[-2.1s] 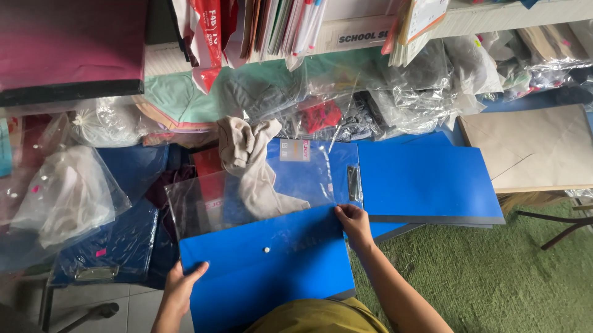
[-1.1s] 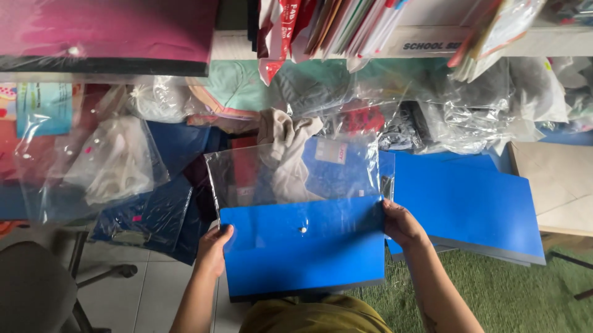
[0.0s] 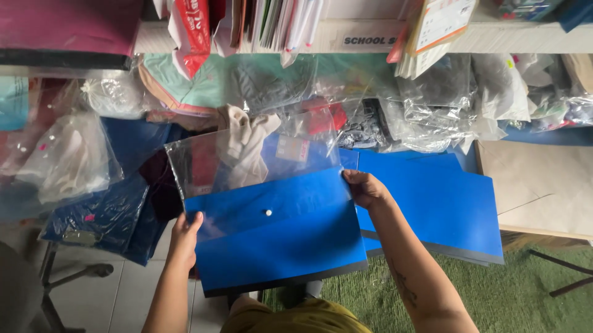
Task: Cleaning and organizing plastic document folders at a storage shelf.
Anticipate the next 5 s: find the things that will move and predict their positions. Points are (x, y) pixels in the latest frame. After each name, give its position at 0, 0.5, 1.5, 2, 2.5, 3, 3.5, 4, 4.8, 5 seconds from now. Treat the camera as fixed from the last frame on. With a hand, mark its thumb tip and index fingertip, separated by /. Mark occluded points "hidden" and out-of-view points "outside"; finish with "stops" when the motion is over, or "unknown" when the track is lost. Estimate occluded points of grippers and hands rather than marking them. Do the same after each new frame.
clear plastic snap envelope: (259, 178) (275, 187) (258, 179) (257, 180) (249, 198) (244, 182) (242, 201) (244, 212) (260, 214) (272, 197)
blue folder with black spine: (276, 231) (285, 243) (277, 232) (280, 225) (294, 232) (287, 220) (309, 235) (310, 233) (317, 234) (313, 230)
left hand: (201, 213)/(200, 208) (214, 221)/(214, 219) (207, 224)/(208, 222) (267, 211)/(251, 191) (328, 167)/(337, 152) (319, 151)/(320, 147) (289, 140)/(299, 143) (276, 153)/(275, 153) (305, 157)/(305, 156) (327, 153)/(335, 134)
right hand: (347, 174)/(340, 171) (357, 188)/(354, 188) (367, 214)/(375, 209) (327, 247)/(330, 247) (338, 245)/(348, 233) (348, 202)/(386, 186) (366, 202)/(390, 182) (359, 196)/(379, 173) (365, 195)/(382, 174) (374, 192)/(394, 175)

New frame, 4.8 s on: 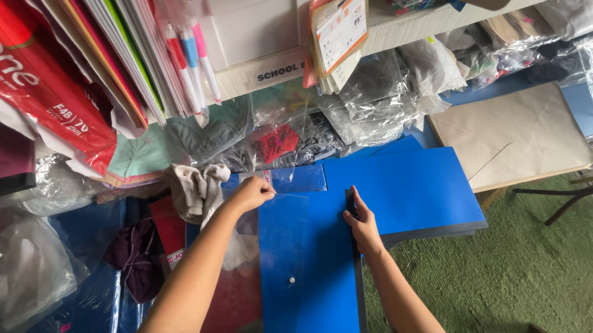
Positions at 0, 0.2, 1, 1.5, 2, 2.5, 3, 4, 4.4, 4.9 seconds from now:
clear plastic snap envelope: (248, 268) (251, 251) (268, 218) (259, 219) (263, 219) (267, 234) (263, 258) (269, 264) (274, 282) (279, 286)
blue folder with black spine: (310, 268) (305, 264) (310, 256) (302, 260) (301, 257) (295, 275) (283, 302) (280, 306) (283, 301) (282, 295)
left hand: (274, 195)/(274, 193) (291, 189)/(292, 168) (232, 294)/(238, 291) (233, 305)/(242, 305) (244, 305)/(252, 306) (218, 320)/(224, 316) outside/(200, 330) (194, 318)/(200, 332) outside outside
right hand: (343, 213)/(352, 187) (351, 207)/(363, 183) (352, 244)/(350, 240) (339, 257)/(338, 251) (335, 252)/(335, 248) (359, 259)/(344, 251) (353, 244)/(347, 238) (359, 259)/(350, 260) (364, 271)/(358, 271) (371, 280)/(363, 280)

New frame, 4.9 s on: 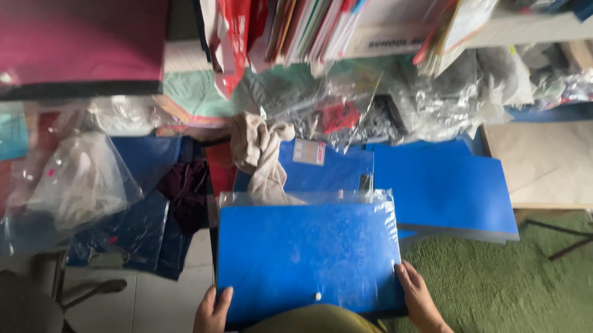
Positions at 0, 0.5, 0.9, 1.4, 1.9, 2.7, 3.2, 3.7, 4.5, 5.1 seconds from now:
clear plastic snap envelope: (309, 252) (310, 263) (315, 232) (325, 228) (293, 226) (290, 237) (294, 232) (300, 227) (286, 205) (300, 203)
blue folder with black spine: (310, 261) (310, 264) (314, 231) (324, 224) (292, 218) (290, 231) (295, 225) (302, 223) (285, 203) (299, 201)
bunch of blue folders with black spines: (443, 192) (443, 192) (443, 192) (443, 192) (443, 192) (443, 192) (443, 192) (443, 192) (436, 190) (551, 201)
left hand: (227, 287)/(228, 287) (231, 296)/(229, 295) (245, 288)/(244, 257) (288, 308)/(274, 254) (230, 263)/(211, 237) (224, 271)/(220, 248) (233, 270)/(230, 260) (238, 269)/(237, 254) (252, 263)/(238, 249) (301, 252)/(300, 218)
right hand: (399, 264)/(389, 264) (402, 286)/(393, 282) (402, 249)/(393, 246) (374, 244)/(363, 248) (357, 237)/(375, 240) (364, 274)/(378, 235) (365, 263)/(372, 238) (388, 249)/(384, 237) (435, 215)/(449, 232) (531, 237)/(570, 242)

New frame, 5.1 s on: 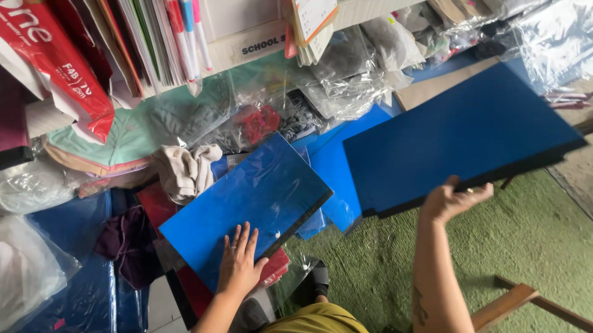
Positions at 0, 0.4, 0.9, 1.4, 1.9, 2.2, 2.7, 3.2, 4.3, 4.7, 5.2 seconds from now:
clear plastic snap envelope: (248, 213) (246, 211) (247, 207) (194, 253) (194, 253) (251, 215) (254, 218) (251, 222) (254, 217) stops
blue folder with black spine: (246, 211) (244, 208) (246, 205) (192, 252) (192, 252) (248, 214) (251, 217) (247, 218) (249, 207) (248, 205) (243, 206)
bunch of blue folders with black spines: (459, 143) (409, 242) (338, 275) (337, 220) (328, 203) (392, 292) (354, 281) (307, 277) (301, 275) (297, 266) (298, 262)
left hand: (266, 259)/(255, 227) (260, 246)/(259, 230) (267, 243)/(267, 224) (257, 237)/(253, 222) (267, 232)/(262, 215) (281, 251)/(275, 220) (273, 237)/(272, 236) (273, 244)/(273, 238) (218, 259)/(217, 253) stops
right hand: (455, 179)/(481, 173) (438, 273)/(456, 269) (369, 301)/(388, 296) (350, 268)/(381, 255) (330, 269)/(334, 261) (383, 329)/(392, 326) (349, 311)/(359, 306) (309, 309)/(319, 302) (315, 306)/(321, 300) (313, 294)/(318, 287) (317, 289)/(321, 283)

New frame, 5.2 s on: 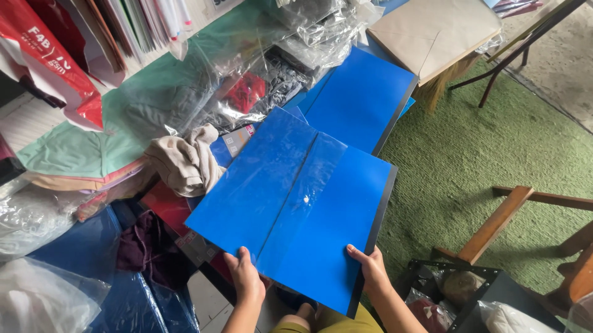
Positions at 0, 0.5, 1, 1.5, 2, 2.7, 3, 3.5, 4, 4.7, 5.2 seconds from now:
clear plastic snap envelope: (266, 191) (269, 194) (259, 194) (256, 197) (276, 193) (288, 192) (285, 190) (287, 195) (284, 190) stops
blue folder with black spine: (253, 182) (254, 185) (244, 187) (242, 187) (252, 185) (274, 174) (272, 174) (272, 179) (273, 177) stops
bunch of blue folders with black spines: (324, 225) (326, 223) (319, 221) (310, 233) (307, 232) (318, 232) (314, 230) (318, 233) (313, 233) (308, 234) (307, 235)
left hand: (240, 247)/(233, 240) (249, 251)/(244, 244) (251, 255)/(239, 254) (234, 256)/(225, 252) (220, 261)/(213, 255) (224, 279)/(219, 271) (222, 280)/(214, 275) (224, 281)/(216, 276) (242, 273)/(222, 270) (251, 272)/(228, 269) (250, 265)/(227, 264)
right hand: (349, 245)/(350, 239) (349, 242)/(351, 236) (339, 246)/(340, 240) (371, 218)/(364, 212) (336, 155)/(332, 148) (351, 154)/(347, 158) (347, 152)/(345, 156) (347, 159)/(345, 157) (339, 161)/(341, 159) stops

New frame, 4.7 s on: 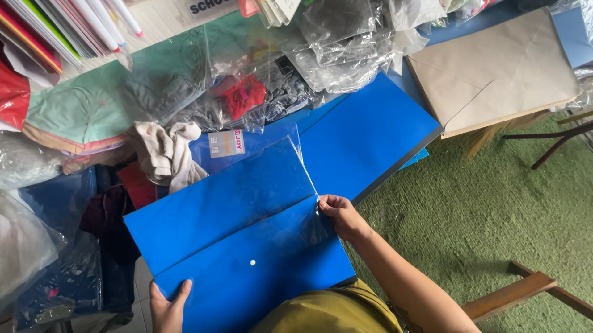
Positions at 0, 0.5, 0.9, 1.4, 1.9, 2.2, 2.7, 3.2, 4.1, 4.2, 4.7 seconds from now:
clear plastic snap envelope: (230, 227) (231, 223) (237, 215) (238, 213) (238, 199) (232, 201) (227, 200) (227, 201) (223, 204) (222, 204) (227, 207)
blue folder with black spine: (221, 208) (224, 204) (232, 197) (230, 194) (229, 183) (224, 185) (219, 183) (216, 184) (211, 186) (211, 187) (217, 187)
bunch of blue folders with black spines: (255, 264) (255, 264) (264, 261) (269, 256) (265, 243) (265, 236) (265, 235) (263, 236) (253, 236) (251, 238) (256, 249)
left hand: (189, 279)/(172, 267) (191, 273)/(173, 262) (279, 256)/(249, 220) (305, 211)/(310, 205) (315, 205)/(310, 196) (306, 193)/(303, 193) (306, 197)/(305, 192) (307, 197)/(310, 184) (306, 202)/(309, 188) (306, 202)/(309, 188) (164, 246)/(130, 254)
right hand: (320, 202)/(317, 203) (319, 203)/(320, 202) (328, 203)/(312, 202) (324, 230)/(320, 205) (337, 255)/(343, 253) (339, 241)/(342, 218) (335, 240)/(335, 213) (328, 232)/(326, 199) (321, 224)/(319, 194) (320, 225)/(319, 196) (317, 195)/(320, 187)

